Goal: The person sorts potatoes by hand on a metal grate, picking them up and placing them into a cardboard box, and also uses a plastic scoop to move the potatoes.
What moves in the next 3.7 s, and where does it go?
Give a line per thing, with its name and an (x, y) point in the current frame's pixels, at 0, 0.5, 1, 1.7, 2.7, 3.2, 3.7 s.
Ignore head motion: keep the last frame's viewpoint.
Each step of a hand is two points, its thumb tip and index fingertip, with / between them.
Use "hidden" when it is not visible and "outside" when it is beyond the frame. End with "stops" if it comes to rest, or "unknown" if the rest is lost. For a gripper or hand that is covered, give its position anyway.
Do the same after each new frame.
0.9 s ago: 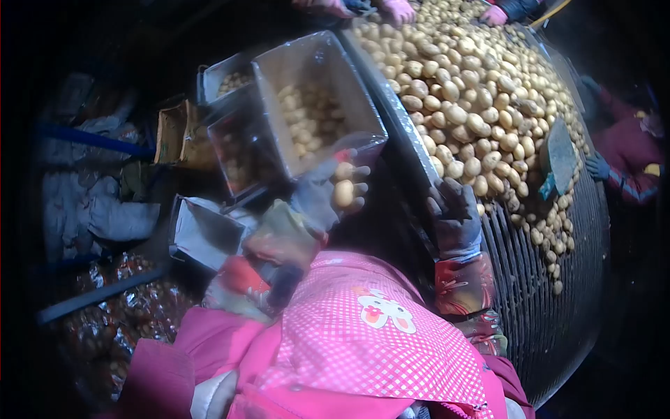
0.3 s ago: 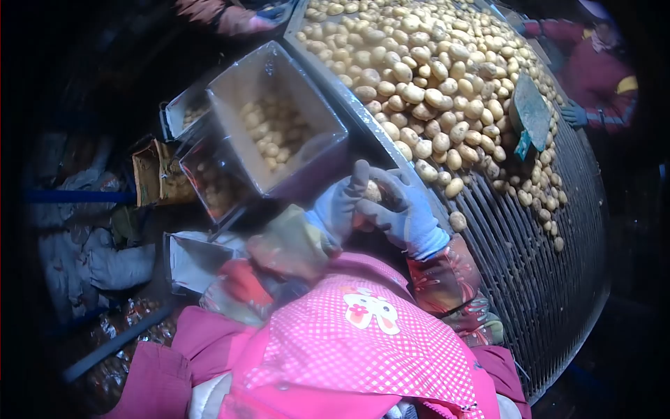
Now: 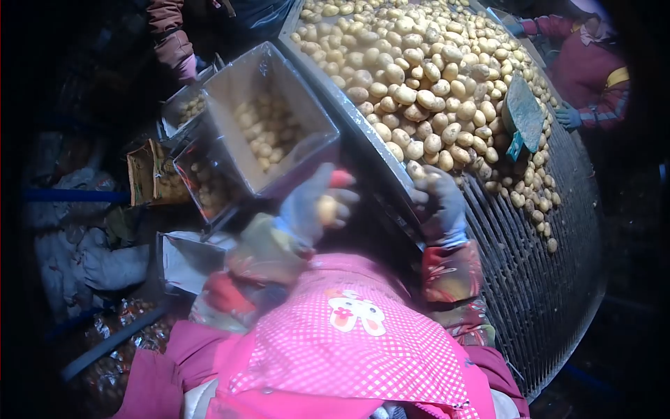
green plastic scoop: (523, 113) (523, 113) (523, 113) (523, 113) (496, 89) (526, 156) (537, 319)
left hand: (320, 162)/(346, 181) (176, 261)/(188, 245) (172, 227)/(185, 218) (451, 213)/(449, 205) (474, 139)/(489, 153) (491, 228)/(496, 238) (473, 282)/(479, 275)
right hand: (436, 179)/(429, 169) (464, 169)/(463, 163) (451, 199)/(443, 206) (437, 371)/(434, 369) (402, 380)/(396, 379) (467, 351)/(459, 345) (515, 315)/(509, 309)

